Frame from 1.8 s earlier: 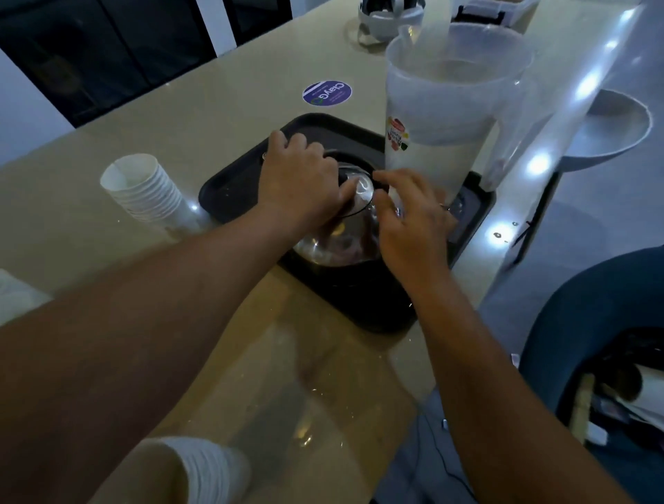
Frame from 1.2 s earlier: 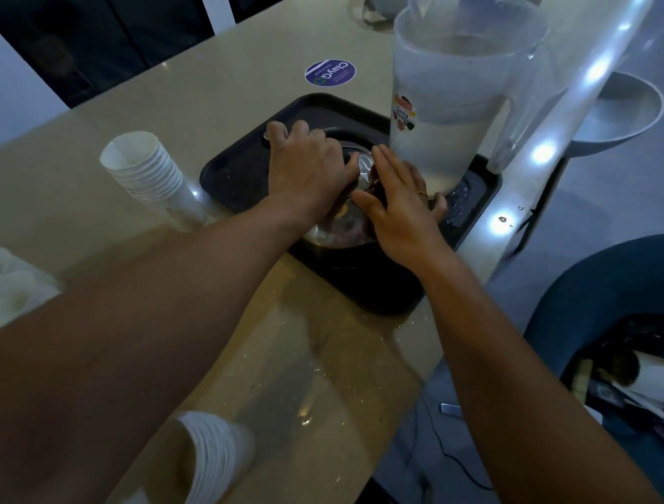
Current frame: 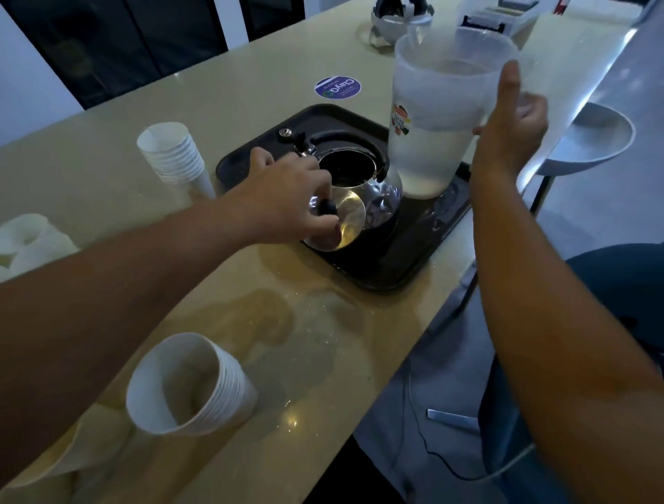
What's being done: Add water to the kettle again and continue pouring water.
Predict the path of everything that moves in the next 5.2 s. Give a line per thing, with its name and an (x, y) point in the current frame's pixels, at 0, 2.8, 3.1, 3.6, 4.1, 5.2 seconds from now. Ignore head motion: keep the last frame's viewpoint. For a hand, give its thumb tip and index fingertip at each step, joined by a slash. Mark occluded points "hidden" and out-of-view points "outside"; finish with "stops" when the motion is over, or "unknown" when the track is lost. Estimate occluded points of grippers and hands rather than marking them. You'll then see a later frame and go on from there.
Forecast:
steel kettle lid: (336, 218) hidden hidden hidden hidden (345, 172)

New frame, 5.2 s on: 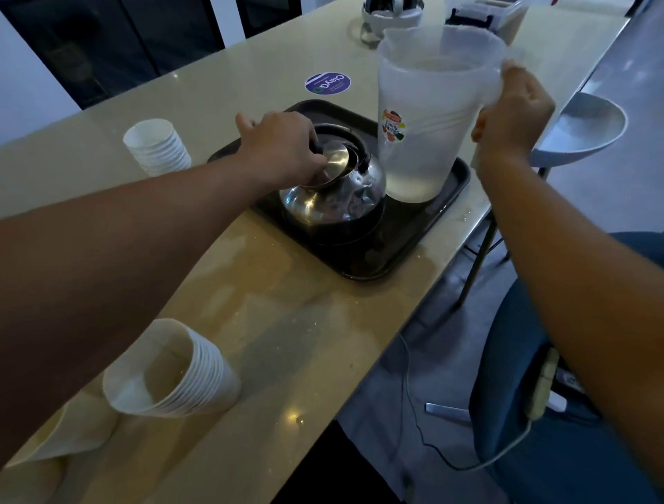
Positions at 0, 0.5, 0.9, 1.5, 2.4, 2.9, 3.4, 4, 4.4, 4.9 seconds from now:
steel kettle: (334, 193) (334, 193) (334, 193) (334, 193) (334, 193) (329, 197) (332, 198) (332, 199) (331, 194) (316, 182)
clear plastic pitcher: (431, 114) (431, 100) stops
left hand: (326, 148)/(316, 145) (325, 148)/(322, 143) (330, 149)/(331, 140) (342, 140)/(341, 138) (335, 146)/(320, 146) (342, 161)/(314, 144) (337, 188)/(319, 164) (343, 164)/(330, 152) (342, 162)/(339, 134) (68, 192)/(90, 174)
right hand: (508, 66)/(488, 83) (394, 107)/(393, 109) (398, 126)/(396, 128) (403, 137)/(403, 135) (388, 165)/(385, 162) (360, 144)/(358, 139) (360, 141)/(358, 142) (362, 143)/(360, 142) (359, 137)/(357, 132) (151, 285)/(141, 271)

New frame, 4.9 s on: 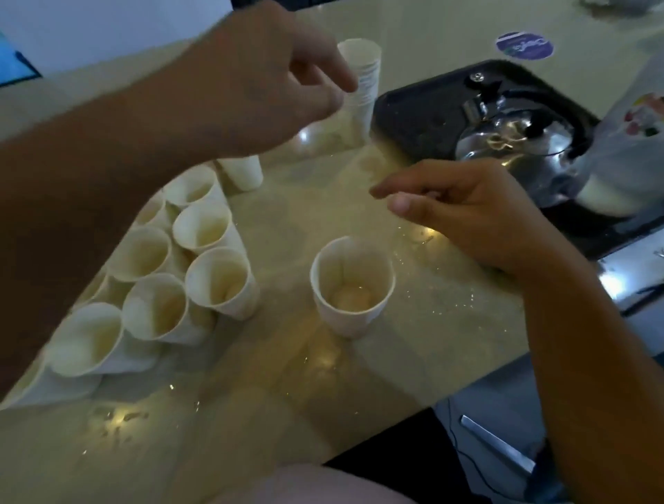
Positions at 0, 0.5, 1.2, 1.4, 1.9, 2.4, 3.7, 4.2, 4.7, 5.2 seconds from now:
steel kettle: (519, 151) (519, 151) (519, 151) (519, 151) (519, 151) (519, 151) (506, 158) (511, 158) (519, 158) (489, 138)
stack of paper cups: (353, 301) (353, 301) (326, 257) (324, 259) (323, 275) (325, 279) (315, 281) stops
white paper cup: (353, 277) (353, 277) (300, 218) (300, 216) (291, 129) (252, 185) (245, 182) stops
left hand: (352, 86)/(365, 74) (351, 344)/(292, 210) (357, 282)/(280, 207) (355, 286)/(286, 215) (353, 310)/(282, 231) (353, 312)/(284, 224) (461, 152)/(469, 138) (467, 164)/(475, 149) (469, 153)/(478, 140) (403, 76)/(417, 64)
right hand: (386, 203)/(373, 187) (382, 302)/(359, 276) (318, 211)/(312, 214) (317, 204)/(307, 207) (311, 138)/(306, 120) (268, 189)/(260, 183) (531, 85)/(555, 77) (556, 74)/(576, 79) (553, 66)/(557, 69) (537, 4)/outside

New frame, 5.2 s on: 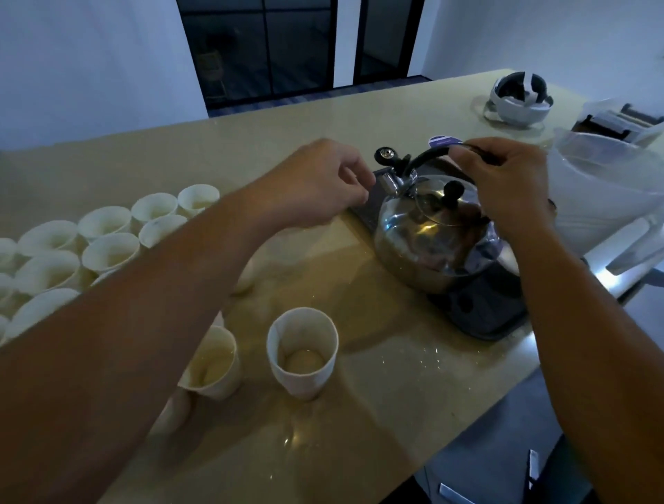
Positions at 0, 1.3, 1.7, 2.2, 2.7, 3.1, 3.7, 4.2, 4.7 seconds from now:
steel kettle: (436, 231) (284, 272) (291, 269) (298, 271) (326, 243) (425, 214) (448, 225) (435, 230) (435, 230)
left hand: (370, 189)/(379, 180) (240, 209)/(243, 201) (238, 209)/(242, 200) (240, 210)/(247, 199) (302, 148)/(310, 149) (411, 153)/(411, 129) (437, 179)/(437, 152) (422, 189)/(422, 183) (287, 345)/(270, 289)
right hand: (456, 145)/(456, 142) (260, 187)/(264, 181) (259, 186)/(264, 182) (266, 187)/(270, 179) (346, 137)/(346, 135) (437, 123)/(439, 122) (459, 157)/(459, 163) (429, 141)/(437, 121) (331, 356)/(310, 353)

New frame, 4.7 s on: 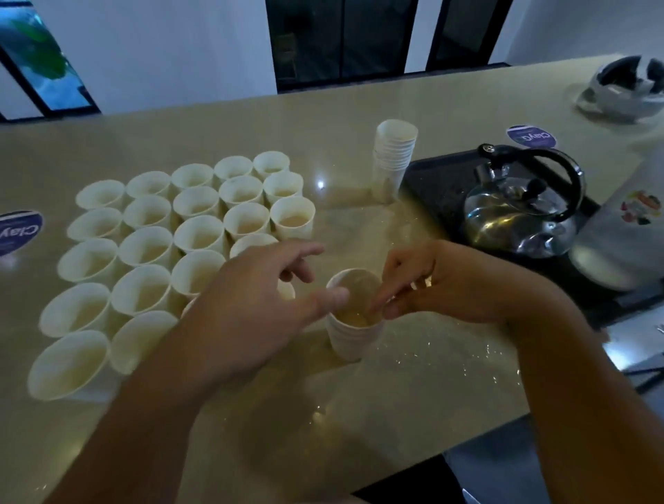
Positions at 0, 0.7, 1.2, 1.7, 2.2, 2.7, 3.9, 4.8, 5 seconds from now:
steel kettle: (519, 216) (519, 216) (519, 216) (519, 216) (519, 216) (519, 216) (515, 214) (440, 224) (408, 238)
stack of paper cups: (355, 320) (352, 307) (354, 307) (364, 319) (369, 313) (371, 309) (367, 315) stops
white paper cup: (356, 298) (353, 290) (354, 290) (359, 254) (316, 255) (305, 253) hidden (306, 259) (306, 259)
left hand: (350, 291)/(337, 243) (366, 312)/(334, 264) (371, 309)/(338, 265) (374, 320)/(341, 273) (378, 324)/(347, 270) (380, 319)/(350, 267) (455, 190)/(462, 183) (374, 145)/(378, 129) (352, 163)/(351, 142)
right hand: (385, 316)/(365, 308) (378, 325)/(360, 314) (372, 324)/(353, 313) (387, 242)/(382, 228) (335, 265)/(327, 257) (326, 265)/(319, 255) (537, 143)/(541, 149) (447, 122)/(450, 111) (396, 145)/(397, 126)

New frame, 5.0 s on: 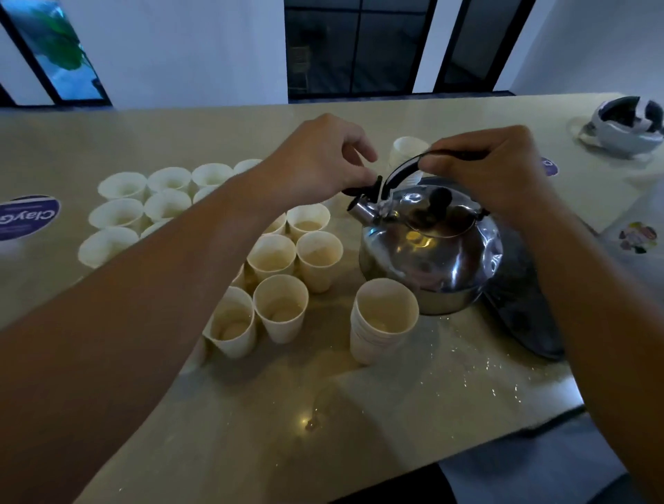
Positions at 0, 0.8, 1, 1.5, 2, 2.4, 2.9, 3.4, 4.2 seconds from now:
steel kettle: (430, 247) (409, 247) (410, 249) (417, 251) (517, 228) (538, 232) (529, 240) (544, 231) (544, 231)
left hand: (380, 174)/(379, 154) (352, 207)/(354, 193) (352, 207)/(356, 192) (376, 191)/(382, 175) (501, 161)/(506, 144) (540, 178)/(544, 152) (524, 203)/(527, 167) (470, 222)/(484, 216) (407, 332)/(355, 262)
right hand: (423, 161)/(425, 144) (378, 182)/(375, 165) (377, 183)/(374, 163) (412, 173)/(413, 160) (534, 138)/(534, 133) (564, 154)/(565, 148) (555, 175)/(553, 171) (483, 216)/(486, 207) (410, 307)/(392, 304)

